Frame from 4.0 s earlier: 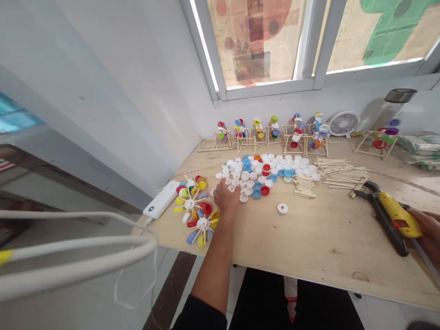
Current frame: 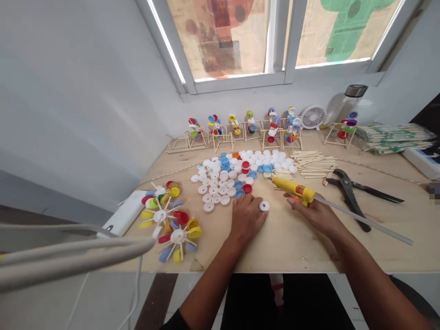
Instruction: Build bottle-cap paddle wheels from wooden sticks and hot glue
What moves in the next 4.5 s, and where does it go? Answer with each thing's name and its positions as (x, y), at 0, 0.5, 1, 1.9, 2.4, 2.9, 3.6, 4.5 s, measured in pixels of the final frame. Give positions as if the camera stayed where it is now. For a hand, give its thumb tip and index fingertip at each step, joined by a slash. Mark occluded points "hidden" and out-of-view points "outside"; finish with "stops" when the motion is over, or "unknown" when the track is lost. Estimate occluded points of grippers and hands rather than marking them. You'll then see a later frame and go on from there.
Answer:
yellow hot glue gun: (294, 190) (292, 200) (300, 195) (316, 184) (313, 185) (293, 200) (288, 202) (287, 203)
short wooden stick: hidden hidden hidden hidden (269, 180) (259, 188) stops
left hand: (265, 213)/(263, 203) (263, 211)/(264, 202) (263, 209)/(262, 200) (277, 192)/(278, 193) (268, 188)/(270, 190) (258, 191)/(259, 187) (261, 191)/(262, 188) (262, 193)/(262, 190)
right hand: (288, 198)/(285, 197) (286, 209)/(286, 206) unknown

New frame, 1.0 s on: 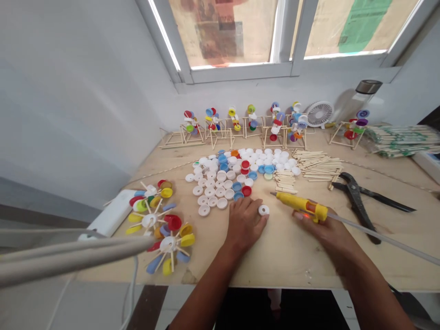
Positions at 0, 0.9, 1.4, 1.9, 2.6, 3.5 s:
yellow hot glue gun: (308, 204) (328, 194) (324, 194) (301, 210) (296, 213) (294, 214)
short wooden stick: hidden hidden (271, 184) (260, 192) stops
left hand: (264, 216)/(263, 205) (279, 196)/(281, 197) (270, 192)/(272, 195) (260, 197)/(261, 191) (264, 197)/(264, 193) (264, 198)/(265, 195)

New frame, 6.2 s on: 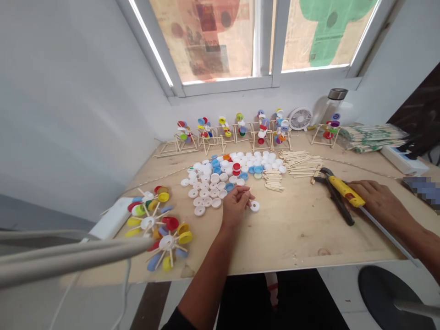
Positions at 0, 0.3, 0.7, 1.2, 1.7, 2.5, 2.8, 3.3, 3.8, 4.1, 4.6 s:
short wooden stick: (246, 191) (250, 198) (258, 201) (264, 202) (260, 197) (260, 203) stops
left hand: (250, 193)/(249, 191) (252, 192)/(248, 193) (257, 206)/(253, 208) (254, 208)/(252, 209) (255, 213)/(255, 203) stops
right hand: (349, 201)/(344, 190) (359, 203)/(354, 188) (266, 207)/(261, 211) (265, 200)/(265, 206) (261, 197)/(263, 202) (262, 203)/(261, 209) (262, 203)/(261, 208) (262, 203)/(260, 208) (263, 204)/(260, 208) (263, 205)/(260, 208) (270, 200)/(268, 199)

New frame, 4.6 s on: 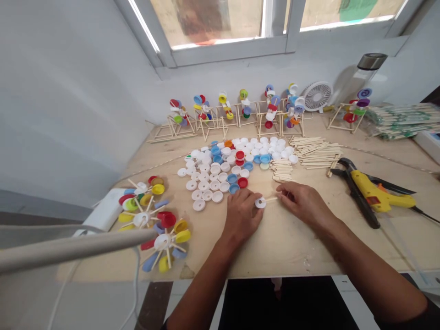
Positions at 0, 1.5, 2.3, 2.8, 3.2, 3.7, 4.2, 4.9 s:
right hand: (280, 196)/(277, 194) (272, 200)/(272, 202) (270, 205)/(265, 204) (267, 201)/(266, 204) stops

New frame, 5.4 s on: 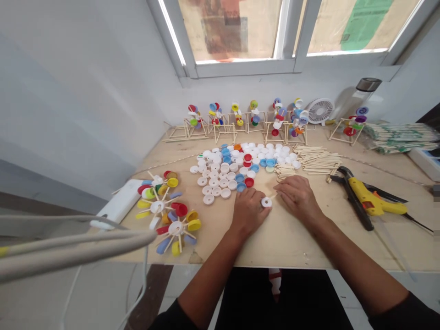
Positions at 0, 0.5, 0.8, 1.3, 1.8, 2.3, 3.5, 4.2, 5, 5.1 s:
white bottle cap with center hole: (266, 203) (274, 211) (275, 212) (274, 211) (273, 211) (273, 211) (271, 195) stops
short wooden stick: (272, 195) (268, 199) (267, 203) (266, 207) (261, 208) (261, 208) hidden hidden hidden hidden
left hand: (268, 209)/(265, 202) (267, 217)/(268, 214) (253, 207)/(256, 209) (261, 211)/(269, 209) (243, 192)/(243, 192) (245, 190)/(245, 190) (270, 199)/(270, 194) stops
right hand: (279, 192)/(274, 191) (290, 185)/(285, 183) (288, 188)/(283, 186) (288, 187)/(282, 186) (293, 183)/(287, 184) (296, 183)/(292, 181) (290, 187)/(286, 188) (287, 187)/(284, 188) stops

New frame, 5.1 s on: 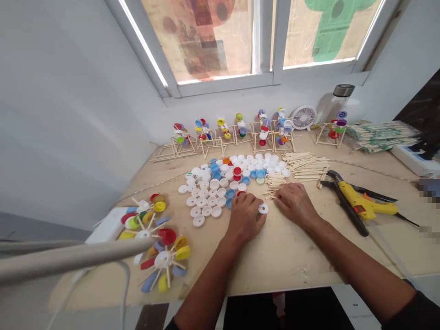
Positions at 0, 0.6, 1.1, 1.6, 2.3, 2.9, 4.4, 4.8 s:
short wooden stick: (271, 194) (271, 195) (271, 195) (269, 202) (272, 205) (273, 205) (265, 201) (261, 206)
left hand: (263, 214)/(263, 208) (264, 214)/(264, 208) (264, 214)/(265, 205) (264, 213)/(263, 206) (263, 212)/(264, 206) (263, 213)/(263, 205) (266, 205)/(265, 203) (264, 200)/(261, 201)
right hand: (276, 198)/(276, 201) (275, 199)/(275, 200) (276, 198)/(275, 200) (272, 204)/(271, 205) (273, 205)/(272, 207) (273, 206)/(272, 208) (268, 205)/(265, 208) (370, 199)/(361, 190)

